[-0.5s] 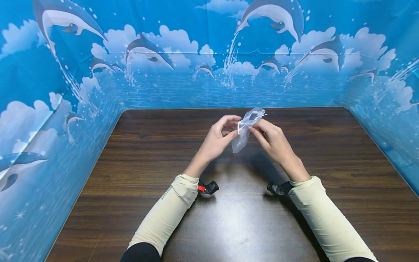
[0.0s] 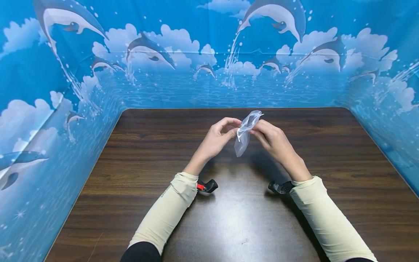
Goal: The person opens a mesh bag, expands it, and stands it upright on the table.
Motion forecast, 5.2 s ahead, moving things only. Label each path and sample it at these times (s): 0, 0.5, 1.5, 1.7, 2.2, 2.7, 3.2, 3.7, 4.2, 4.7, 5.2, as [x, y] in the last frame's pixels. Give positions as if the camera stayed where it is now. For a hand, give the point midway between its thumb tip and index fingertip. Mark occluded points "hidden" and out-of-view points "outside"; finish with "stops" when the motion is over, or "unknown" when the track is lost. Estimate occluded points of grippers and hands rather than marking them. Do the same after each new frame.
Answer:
small white mesh drawstring bag: [245, 132] [242, 132] [238, 145] [238, 141] [241, 144] [239, 144] [239, 143] [240, 143] [238, 148] [238, 142] [239, 142]
left hand: [236, 128] [231, 129] [224, 132] [223, 124] [229, 138] [227, 136] [230, 136] stops
right hand: [245, 132] [245, 133] [242, 143] [240, 143] [238, 144] [241, 142] [242, 142] [241, 138] [243, 140] [242, 139] [239, 140]

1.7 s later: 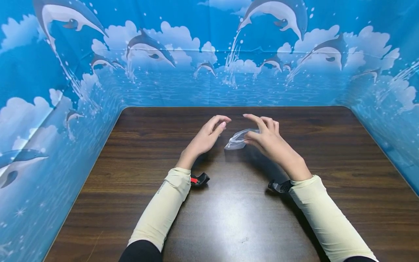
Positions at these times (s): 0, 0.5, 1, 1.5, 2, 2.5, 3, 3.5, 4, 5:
small white mesh drawstring bag: [239, 140] [241, 143] [239, 143] [240, 142] [240, 142] [239, 147] [238, 141] [239, 141] [239, 139] [234, 127]
left hand: [224, 123] [230, 137] [227, 135] [230, 134] [230, 134] [231, 133] [232, 134] [233, 134] [231, 135] [217, 118]
right hand: [241, 142] [238, 143] [241, 141] [242, 140] [241, 137] [244, 138] [243, 138] [240, 138] [239, 136] [245, 130]

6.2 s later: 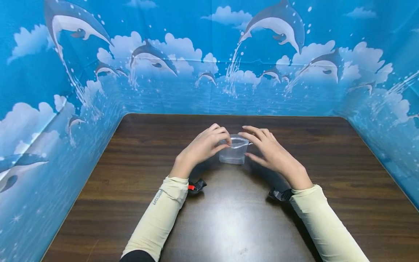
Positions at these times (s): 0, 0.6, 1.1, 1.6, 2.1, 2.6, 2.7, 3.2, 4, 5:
small white mesh drawstring bag: [234, 150] [237, 143] [240, 147] [237, 154] [236, 149] [237, 151] [237, 151] [233, 161] [247, 186] [241, 176]
left hand: [225, 148] [227, 146] [227, 145] [225, 148] [226, 144] [225, 136] [225, 137] [226, 154] [229, 172] [229, 159]
right hand: [238, 146] [240, 149] [243, 140] [243, 153] [239, 148] [242, 140] [243, 141] [237, 163] [238, 162] unknown

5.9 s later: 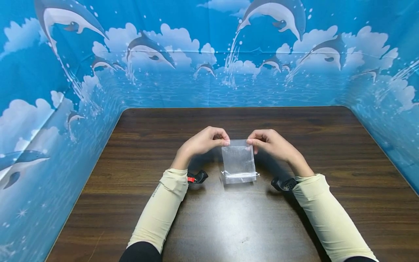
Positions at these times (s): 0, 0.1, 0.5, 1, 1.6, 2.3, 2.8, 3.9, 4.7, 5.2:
small white mesh drawstring bag: [239, 162] [240, 160] [240, 162] [253, 137] [234, 133] [236, 140] [238, 127] [241, 125] [235, 129] [234, 126]
left hand: [224, 144] [225, 143] [225, 143] [231, 140] [221, 131] [227, 132] [220, 122] [230, 134] [216, 116] [214, 115]
right hand: [243, 144] [243, 142] [244, 141] [255, 129] [251, 120] [244, 133] [244, 135] [245, 133] [245, 130] [240, 140]

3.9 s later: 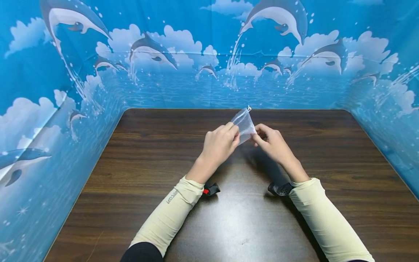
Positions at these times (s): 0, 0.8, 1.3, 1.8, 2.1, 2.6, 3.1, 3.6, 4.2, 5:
small white mesh drawstring bag: [243, 127] [236, 130] [236, 128] [241, 120] [244, 123] [244, 123] [245, 126] [240, 120] [238, 138] [234, 132]
left hand: [232, 135] [218, 117] [216, 117] [235, 139] [230, 138] [230, 139] [228, 138] [226, 132] [219, 121] [218, 122]
right hand: [246, 134] [247, 132] [241, 142] [242, 137] [243, 135] [247, 129] [249, 128] [252, 131] [252, 135] [246, 144]

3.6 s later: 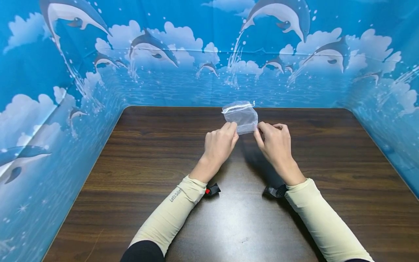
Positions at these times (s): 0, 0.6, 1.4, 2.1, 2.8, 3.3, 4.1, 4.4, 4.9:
small white mesh drawstring bag: [241, 119] [239, 137] [234, 131] [238, 140] [239, 137] [241, 138] [246, 133] [241, 141] [241, 140]
left hand: [227, 131] [220, 119] [218, 120] [230, 131] [231, 127] [233, 139] [233, 139] [231, 136] [232, 132]
right hand: [253, 129] [253, 134] [247, 143] [246, 134] [249, 135] [246, 139] stops

